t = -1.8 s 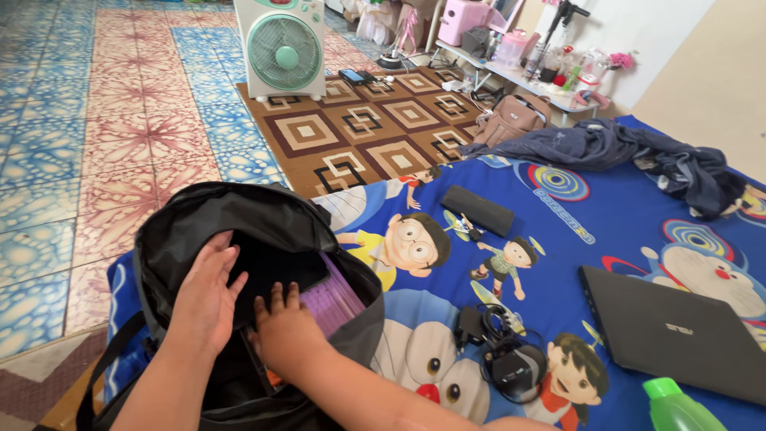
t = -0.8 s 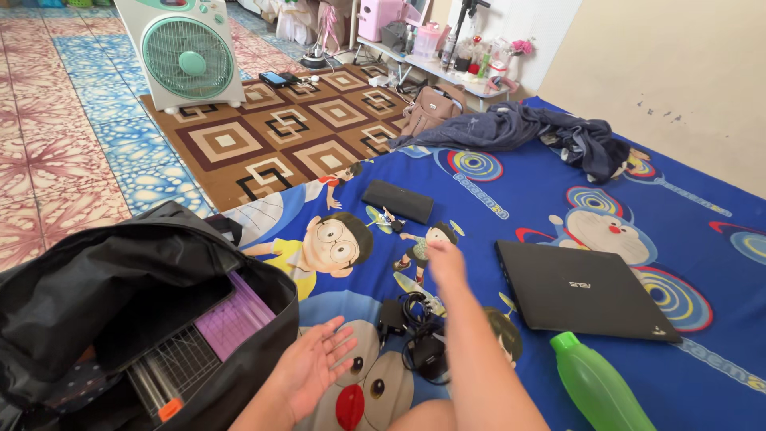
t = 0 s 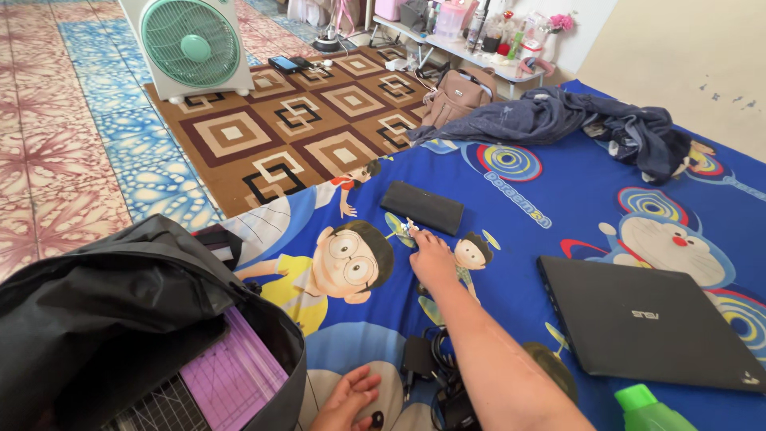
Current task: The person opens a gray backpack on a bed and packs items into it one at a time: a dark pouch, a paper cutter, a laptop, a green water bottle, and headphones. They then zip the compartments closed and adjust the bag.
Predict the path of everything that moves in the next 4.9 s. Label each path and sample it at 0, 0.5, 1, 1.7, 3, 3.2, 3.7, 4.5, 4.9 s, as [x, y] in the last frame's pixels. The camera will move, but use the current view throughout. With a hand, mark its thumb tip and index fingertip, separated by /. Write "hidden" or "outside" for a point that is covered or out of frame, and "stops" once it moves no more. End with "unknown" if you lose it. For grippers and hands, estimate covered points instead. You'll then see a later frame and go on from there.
gray backpack: [138, 341] [138, 341] [138, 341] [138, 341] [138, 341] [138, 341] [176, 393] outside outside
dark rectangular pouch: [423, 207] [422, 207] [447, 219] [170, 303] [132, 428] [164, 384] [169, 367] [206, 401] [194, 400]
left hand: [369, 391]/[369, 369] [359, 390]/[364, 374] [371, 356]/[374, 353] outside/[83, 234] [61, 385]/[86, 336] [147, 421]/[123, 353] outside outside outside/[138, 408]
right hand: [417, 254]/[414, 230] [450, 214]/[456, 226] [468, 219]/[475, 220] [360, 228]/[369, 222] [251, 321]/[252, 318] [281, 299]/[281, 279] [260, 308]/[277, 273] [268, 335]/[269, 313] [263, 330]/[275, 303]

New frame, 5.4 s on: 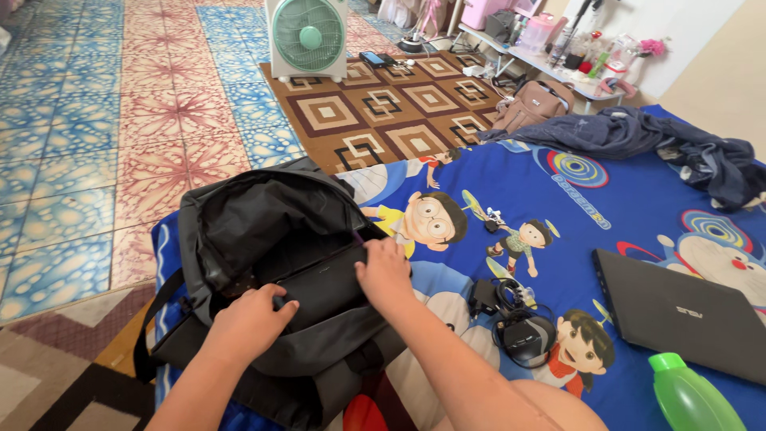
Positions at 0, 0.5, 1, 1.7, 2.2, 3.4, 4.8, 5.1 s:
gray backpack: [281, 293] [281, 293] [281, 293] [281, 293] [281, 293] [281, 293] [281, 293] [277, 270]
dark rectangular pouch: [326, 289] [322, 291] [342, 306] stops
black ASUS laptop: [686, 314] [686, 314] [686, 314] [663, 320] [665, 322] [392, 185] [447, 316] [440, 324]
left hand: [294, 306]/[276, 295] [296, 306]/[277, 287] [410, 251]/[426, 246] [587, 324]/[581, 330] [590, 316]/[591, 332] [262, 185]/[277, 196] [297, 219]/[312, 244] [265, 214]/[299, 226]
right hand: [355, 266]/[366, 245] [345, 271]/[353, 249] [648, 258]/[640, 259] outside [755, 363]/[761, 383] [519, 191]/[508, 212] [509, 304]/[487, 302] [509, 322]/[488, 316]

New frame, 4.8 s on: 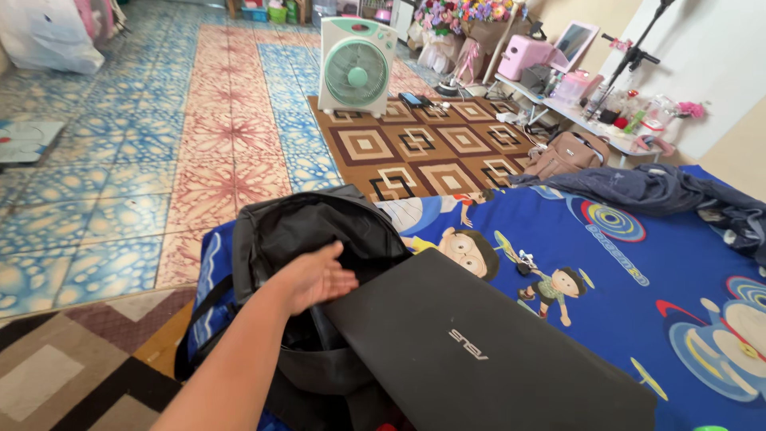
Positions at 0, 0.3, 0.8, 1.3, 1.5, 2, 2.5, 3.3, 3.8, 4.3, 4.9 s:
gray backpack: [311, 293] [311, 290] [313, 258] [316, 263] [323, 266] [336, 264] [332, 280] [332, 304] [332, 309] [336, 322] [344, 338]
black ASUS laptop: [473, 353] [465, 359] [394, 335] [408, 311] [406, 307] [368, 266] [366, 274] [360, 295] [360, 296] [370, 332] [370, 332]
left hand: [335, 242]/[344, 267] [303, 234]/[332, 249] [313, 198]/[320, 206] [320, 201]/[320, 211] [334, 211]/[333, 225] [335, 212]/[344, 220] [330, 217]/[351, 219] [348, 360]/[364, 299] [338, 364]/[363, 293] [347, 396]/[372, 309] [467, 383]/[490, 341]
right hand: [537, 349]/[514, 345] [536, 368]/[513, 359] [495, 361]/[477, 349] [486, 363]/[469, 346] [477, 354]/[458, 339] [383, 279]/[366, 273] [358, 288]/[337, 300] [364, 376]/[361, 350] [413, 371]/[421, 364] [393, 413]/[389, 394] [678, 428]/[684, 408]

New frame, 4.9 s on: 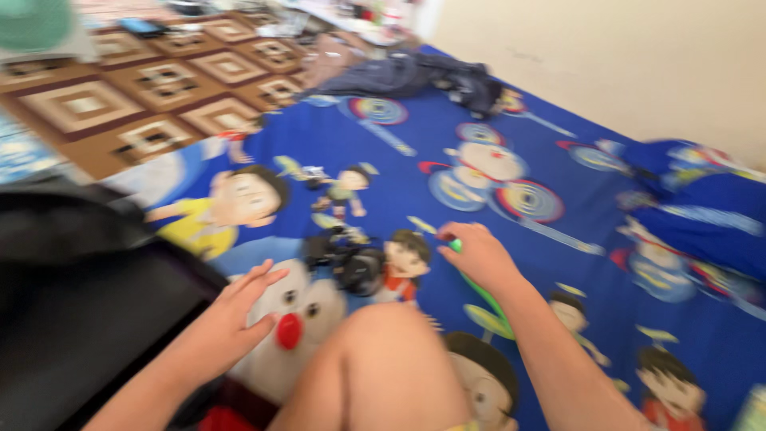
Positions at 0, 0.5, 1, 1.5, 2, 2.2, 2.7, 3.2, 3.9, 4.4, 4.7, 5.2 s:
gray backpack: [90, 305] [90, 305] [90, 305] [90, 305] [90, 305] [90, 305] [90, 305] [101, 348] [76, 360] [91, 345] [98, 344] [115, 336]
green water bottle: [485, 293] [491, 284] [410, 212] outside outside outside outside [126, 288] [73, 321] [90, 306] [26, 335] [25, 347]
left hand: [273, 321]/[283, 270] [472, 265]/[447, 252] [368, 190]/[352, 183] outside outside outside [93, 331]/outside [166, 389]/[143, 373] [41, 402]/[57, 405] outside outside outside
right hand: [440, 255]/[441, 239] [505, 324]/[518, 288] [448, 265]/[445, 207] [165, 226]/[104, 141] [62, 361]/outside outside [43, 276]/[0, 185] [207, 196]/[196, 211] [159, 222]/[155, 240] [178, 207]/[180, 224] [104, 282]/[94, 228] [130, 322]/[76, 279]

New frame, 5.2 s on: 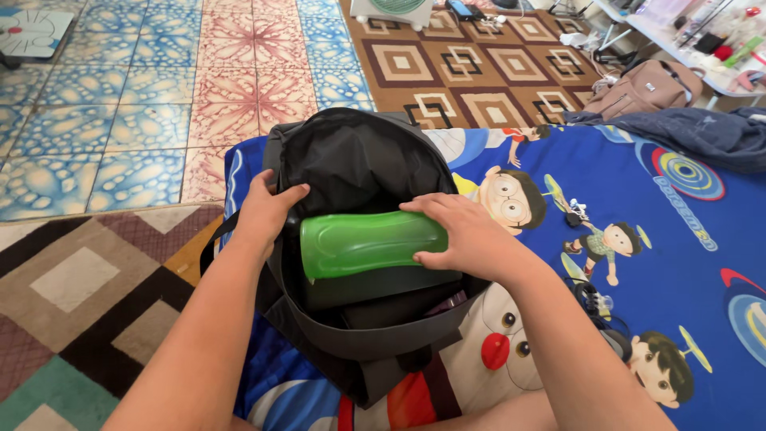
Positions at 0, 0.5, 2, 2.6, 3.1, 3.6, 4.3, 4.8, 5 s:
gray backpack: [371, 251] [364, 242] [362, 253] [360, 247] [366, 237] [358, 249] [355, 232] [334, 204] [334, 204]
green water bottle: [375, 243] [384, 254] [377, 281] [359, 251] [304, 303] stops
left hand: [307, 189]/[276, 171] [302, 189]/[280, 158] [304, 196]/[261, 163] [301, 160]/[322, 164] [348, 331]/[347, 310] [330, 341]/[345, 335] [414, 344]/[426, 324] [402, 337]/[410, 330] [485, 344]/[495, 308]
right hand: [415, 261]/[402, 207] [429, 269]/[408, 213] [426, 299]/[393, 242] [405, 269]/[383, 213] [481, 251]/[479, 209] [530, 254]/[525, 246] [479, 236]/[489, 249] [600, 270]/[609, 261] [597, 299]/[597, 286]

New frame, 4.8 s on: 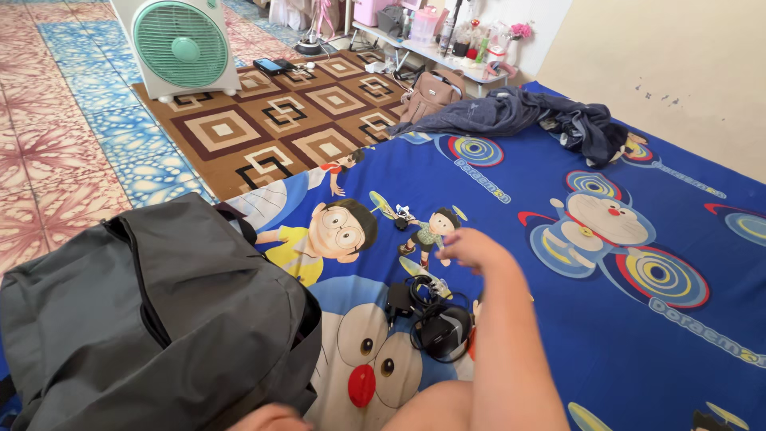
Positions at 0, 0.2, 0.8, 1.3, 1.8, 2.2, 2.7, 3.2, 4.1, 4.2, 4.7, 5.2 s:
gray backpack: [156, 323] [156, 323] [156, 323] [156, 323] [156, 323] [156, 323] [156, 323] [208, 340] [141, 353] [138, 356] [127, 365] [124, 328]
black charger with coiled cable: [413, 297] [413, 297] [409, 273] [321, 167] [106, 242] outside [84, 191] [57, 209] hidden hidden hidden hidden
left hand: [295, 413]/[302, 400] [361, 380]/[358, 340] [399, 291]/[384, 293] [321, 206]/[309, 182] [181, 245]/[166, 232] [114, 250]/[113, 246] [165, 285]/[163, 262] [189, 308]/[212, 284] [109, 324]/[117, 313] [115, 322]/[121, 313] [122, 331]/[129, 323] [316, 337]/[329, 326]
right hand: [436, 259]/[443, 247] [449, 282]/[448, 270] [404, 282]/[407, 274] [337, 185]/[330, 158] [216, 248]/[202, 220] [123, 242]/[139, 237] [207, 180]/[191, 189] [190, 192]/[181, 200] [187, 289]/[197, 282] [185, 289]/[192, 287] [176, 254]/[177, 244] [444, 260]/[447, 258]

